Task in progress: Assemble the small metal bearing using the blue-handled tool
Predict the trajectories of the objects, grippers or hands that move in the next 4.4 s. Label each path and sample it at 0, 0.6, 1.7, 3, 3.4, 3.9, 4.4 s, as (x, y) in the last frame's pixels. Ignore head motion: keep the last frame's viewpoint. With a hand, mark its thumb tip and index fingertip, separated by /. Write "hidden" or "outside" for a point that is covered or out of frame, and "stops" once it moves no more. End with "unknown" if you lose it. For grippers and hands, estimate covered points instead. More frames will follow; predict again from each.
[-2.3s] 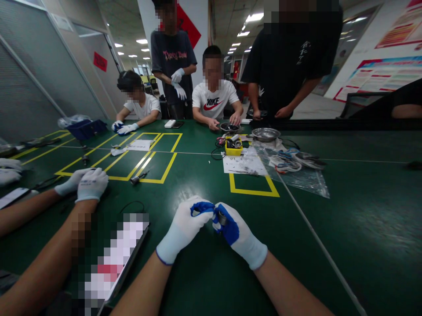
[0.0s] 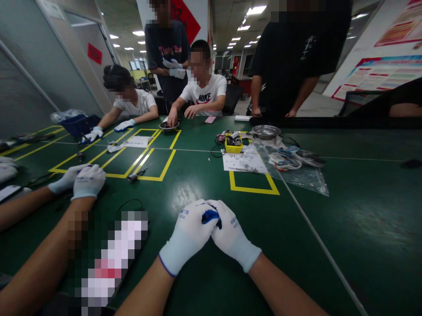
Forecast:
small cylindrical metal bearing assembly: (217, 219) (218, 218) (220, 211) stops
left hand: (216, 217)/(219, 221) (214, 214)/(217, 215) (181, 229)/(183, 228) (214, 202)/(215, 197) stops
right hand: (210, 220)/(204, 206) (212, 218)/(205, 200) (213, 210)/(209, 202) (216, 206)/(214, 196) (214, 208)/(210, 197) stops

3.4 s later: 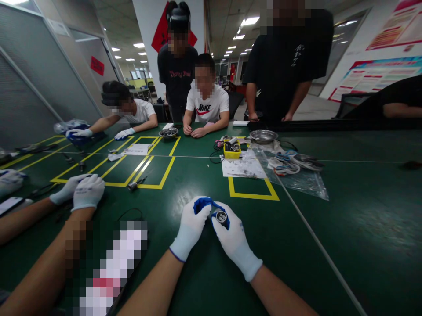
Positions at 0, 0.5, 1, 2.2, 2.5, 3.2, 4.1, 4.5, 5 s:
small cylindrical metal bearing assembly: (221, 216) (222, 218) (221, 218) (220, 218) (220, 218) (222, 217) (223, 217) (224, 222) (224, 228)
left hand: (210, 206)/(211, 202) (211, 207)/(212, 201) (211, 208)/(212, 203) (211, 208)/(215, 203) (210, 209)/(215, 202) (210, 209)/(214, 204) (215, 219)/(219, 216) (220, 226)/(225, 224) (222, 232)/(225, 233)
right hand: (213, 216)/(210, 204) (214, 217)/(211, 204) (213, 217)/(211, 203) (212, 218)/(209, 205) (212, 218)/(210, 205) (213, 217)/(210, 203) (213, 218)/(210, 214) (211, 222)/(207, 220) (205, 229)/(204, 227)

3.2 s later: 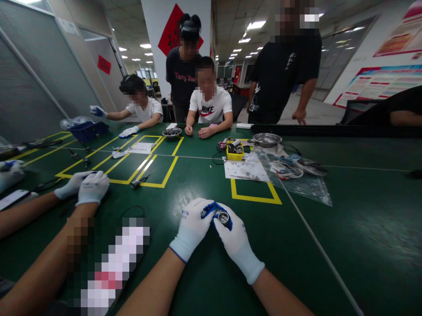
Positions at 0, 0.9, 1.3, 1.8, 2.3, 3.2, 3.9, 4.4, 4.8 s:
small cylindrical metal bearing assembly: (224, 218) (225, 217) (226, 223) (225, 229) (224, 226) (223, 221) (229, 221) (225, 223) (223, 226)
left hand: (212, 209)/(216, 204) (217, 219)/(221, 216) (222, 226)/(227, 224) (224, 232)/(226, 233) (221, 230)/(224, 232) (211, 219)/(219, 207) (232, 236)/(232, 218) (228, 233)/(225, 226) (227, 231)/(225, 228)
right hand: (215, 217)/(212, 203) (215, 218)/(212, 214) (213, 222)/(209, 220) (207, 228)/(206, 226) (206, 227)/(205, 225) (210, 221)/(206, 213) (217, 221)/(229, 199) (219, 224)/(225, 206) (218, 230)/(222, 213)

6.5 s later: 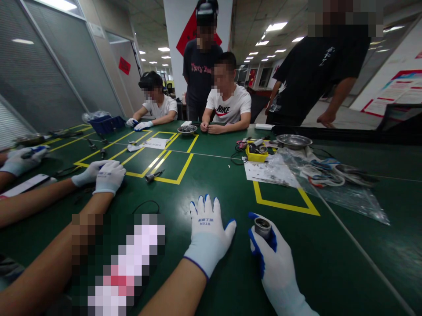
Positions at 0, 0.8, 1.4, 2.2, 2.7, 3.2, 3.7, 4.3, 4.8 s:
small cylindrical metal bearing assembly: (262, 227) (264, 227) (255, 229) (254, 216) (266, 208) (269, 211) (270, 209) (268, 210) (266, 210)
left hand: (234, 220)/(216, 199) (247, 228)/(241, 210) (236, 213)/(239, 200) (251, 232)/(254, 215) (263, 223)/(265, 209) (273, 224)/(267, 214) (277, 227)/(267, 212) (275, 227)/(266, 215) (263, 217)/(266, 207)
right hand: (253, 225)/(254, 217) (256, 224)/(256, 215) (245, 228)/(241, 219) (250, 216)/(245, 211) (260, 208)/(255, 205) (258, 209)/(254, 209) stops

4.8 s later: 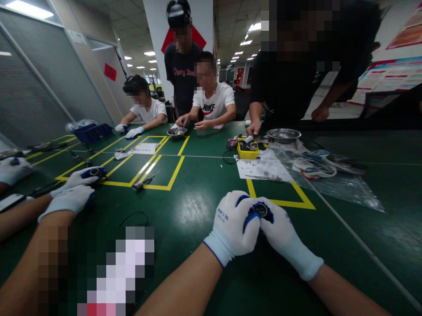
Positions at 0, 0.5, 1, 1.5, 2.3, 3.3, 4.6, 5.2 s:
left hand: (257, 219)/(260, 207) (261, 223)/(262, 213) (260, 222)/(263, 216) (261, 223)/(263, 218) (258, 220)/(261, 216) (263, 225)/(262, 218) (262, 224)/(263, 219) (259, 225)/(263, 214)

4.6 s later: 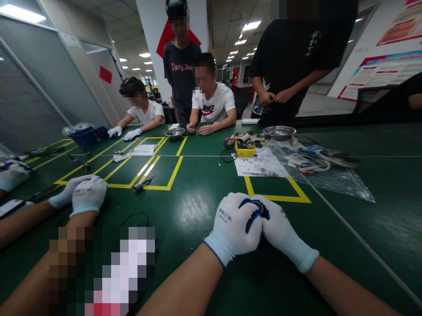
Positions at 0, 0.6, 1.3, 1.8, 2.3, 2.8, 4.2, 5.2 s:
left hand: (260, 219)/(260, 214) (257, 220)/(261, 209) (255, 218)/(257, 213) (254, 216)/(256, 213) (253, 215)/(255, 214) (254, 216)/(256, 214) (252, 213)/(253, 216) (252, 212)/(252, 216)

